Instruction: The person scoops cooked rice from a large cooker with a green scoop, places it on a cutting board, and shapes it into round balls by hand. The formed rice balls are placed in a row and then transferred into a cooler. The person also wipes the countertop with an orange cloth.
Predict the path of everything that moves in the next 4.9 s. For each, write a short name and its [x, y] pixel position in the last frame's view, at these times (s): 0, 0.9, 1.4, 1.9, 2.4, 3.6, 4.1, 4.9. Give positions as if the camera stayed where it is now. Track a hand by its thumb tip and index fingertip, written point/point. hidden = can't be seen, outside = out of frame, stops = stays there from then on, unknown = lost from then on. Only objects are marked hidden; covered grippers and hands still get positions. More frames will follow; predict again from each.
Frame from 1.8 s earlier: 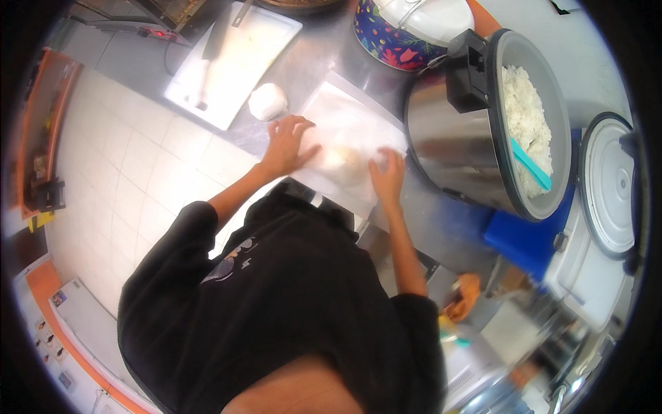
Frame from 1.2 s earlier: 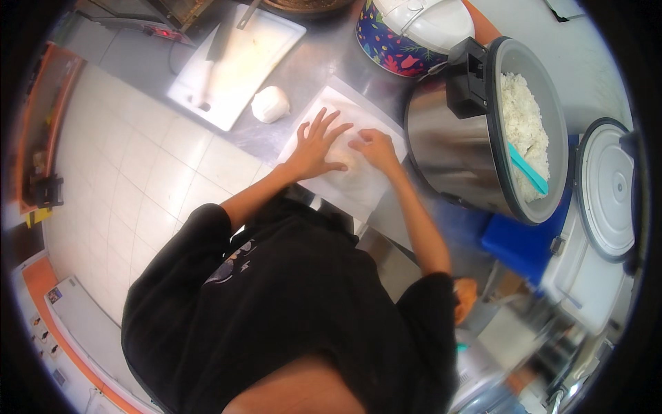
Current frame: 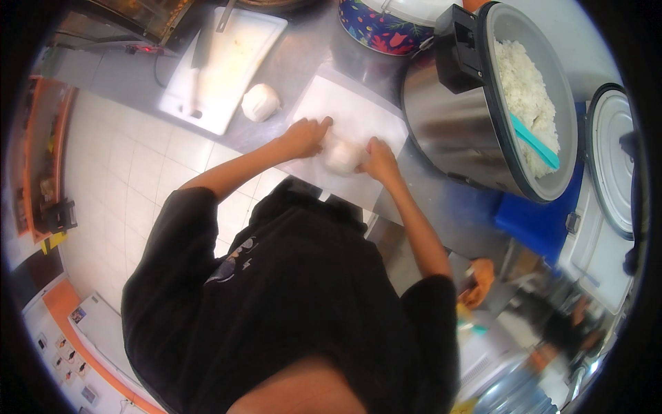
teal rice scoop: [528, 137] [528, 137] [528, 137] [528, 137] [537, 69] [499, 91] [489, 111] [504, 76]
paper-wrapped rice ball: [342, 154] [330, 146] [359, 132] [283, 76] stops
white wrapping paper sheet: hidden hidden hidden [358, 133] [358, 129] [345, 140] [348, 119] [348, 119]
left hand: [317, 150]/[326, 127] [307, 149]/[318, 148] [340, 117]/[356, 113] [302, 72]/[285, 58] [322, 105]/[322, 77] [308, 185]/[333, 170] [400, 147]/[384, 73] [472, 151]/[428, 49]
right hand: [358, 165]/[370, 151] [321, 140]/[339, 145] [356, 131]/[374, 126] [503, 172]/[508, 165] [550, 86]/[554, 85] [513, 98]/[516, 105] [492, 102]/[492, 137] [516, 74]/[521, 95]

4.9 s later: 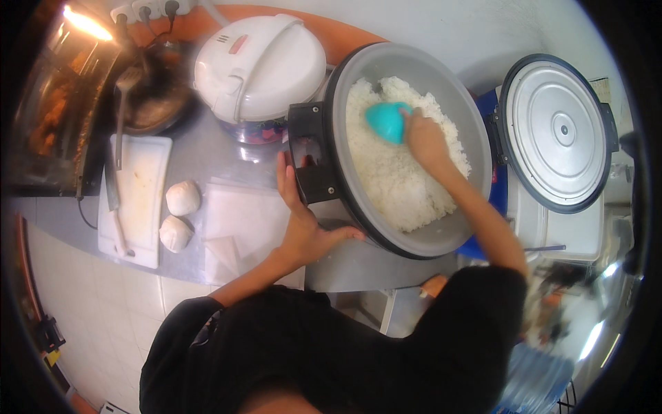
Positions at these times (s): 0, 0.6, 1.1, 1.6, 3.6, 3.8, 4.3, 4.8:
teal rice scoop: [389, 121] [388, 185] [397, 161] [398, 185] [284, 237] [277, 236] [246, 247] [276, 248]
left hand: [360, 238]/[282, 163] [369, 233]/[290, 159] [366, 231]/[290, 160] [371, 230]/[296, 159] [235, 259]/[243, 241] [237, 260]/[243, 251] [232, 271]/[235, 269] [245, 279]/[250, 278]
right hand: [402, 111]/[415, 127] [397, 162]/[403, 200] [411, 151]/[409, 175] [409, 166]/[409, 199] [295, 235]/[289, 242] [289, 230]/[284, 240] [251, 239]/[257, 214] [290, 244]/[296, 226]

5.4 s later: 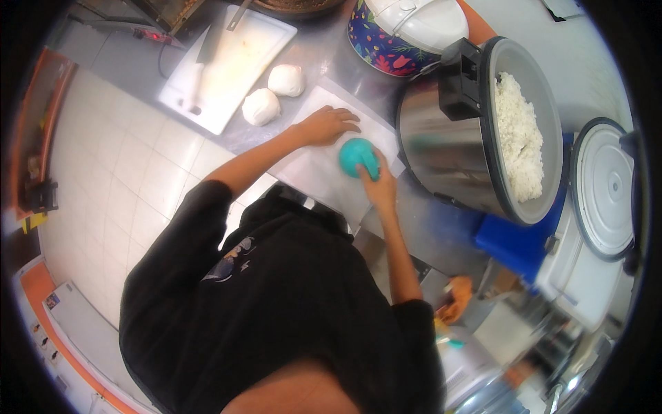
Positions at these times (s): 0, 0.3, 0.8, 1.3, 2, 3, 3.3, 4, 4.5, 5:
teal rice scoop: [358, 158] [355, 158] [341, 163] [391, 181] [423, 219] stops
left hand: [340, 134]/[355, 130] [334, 141]/[360, 136] [338, 139]/[364, 138] [334, 148]/[343, 143] [306, 142]/[303, 144] [335, 171]/[339, 136] [333, 173]/[346, 145] [307, 163]/[315, 152] [311, 164]/[317, 156] [321, 155]/[326, 158]
right hand: [361, 166]/[379, 148] [351, 174]/[361, 145] [347, 180]/[334, 153] [386, 195]/[409, 178] [347, 211]/[361, 197] [348, 144]/[359, 128] [339, 163]/[339, 157] [347, 193]/[351, 186] [348, 183]/[354, 182] [339, 155]/[353, 157]

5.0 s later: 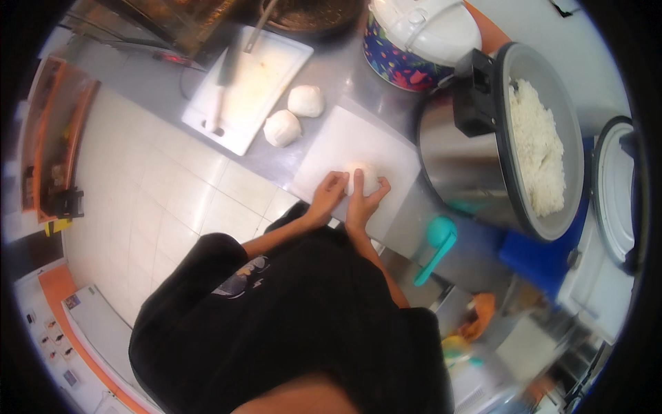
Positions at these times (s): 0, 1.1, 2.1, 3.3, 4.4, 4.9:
teal rice scoop: [440, 240] [490, 270] [512, 109] [569, 132] [418, 212] [441, 246]
paper-wrapped rice ball: [360, 178] [333, 72] stops
left hand: [343, 174]/[348, 177] [332, 92]/[337, 57] [493, 181]/[483, 90] [459, 161]/[456, 100] [290, 187]/[303, 178] [293, 177]/[307, 170]
right hand: [361, 174]/[375, 175] [484, 284]/[488, 274] [515, 125]/[516, 127] [555, 167]/[550, 180] [421, 222]/[443, 213] [399, 228]/[415, 218]

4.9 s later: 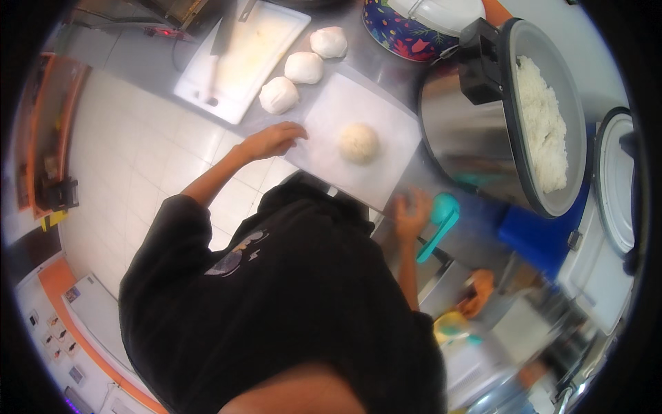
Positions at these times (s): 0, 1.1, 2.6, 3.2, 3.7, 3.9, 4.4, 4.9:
paper-wrapped rice ball: [358, 143] [358, 143] [358, 143] [358, 143] [356, 154] [353, 151] stops
white wrapping paper sheet: [355, 140] [355, 138] [357, 139] [358, 148] [355, 154] [353, 152] [354, 151] [349, 155]
left hand: [290, 146]/[304, 138] [296, 164]/[305, 153] [337, 166]/[337, 162] [322, 135]/[322, 132] [353, 170]/[355, 138] [354, 165]/[354, 130] [348, 163]/[361, 144] [318, 158]/[325, 153]
right hand: [399, 199]/[415, 189] [367, 201]/[371, 190] [376, 187]/[384, 174] [393, 168]/[392, 170] [374, 129]/[389, 111] [370, 130]/[378, 113] [354, 168]/[353, 154] [369, 186]/[372, 175]

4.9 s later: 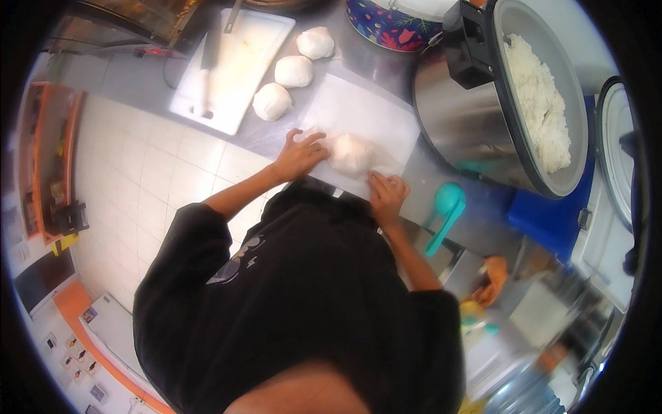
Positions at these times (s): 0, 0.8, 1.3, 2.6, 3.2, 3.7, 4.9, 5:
teal rice scoop: [448, 206] [448, 206] [448, 206] [451, 198] [576, 215] [531, 46] [533, 83] [540, 87]
paper-wrapped rice ball: [350, 153] [352, 154] [345, 149] [276, 119] [276, 133] [289, 113] stops
left hand: [318, 159]/[325, 153] [330, 147]/[337, 134] [333, 150]/[331, 135] [288, 126]/[278, 107] [278, 131]/[260, 120] [461, 147]/[431, 53] [465, 143]/[457, 52] [478, 140]/[462, 64]
right hand: [372, 182]/[374, 172] [368, 167]/[376, 165] [363, 155]/[364, 157] [439, 184]/[461, 187] [581, 223]/[587, 205] [531, 53]/[536, 60] [529, 97]/[528, 135] [535, 111]/[539, 134]

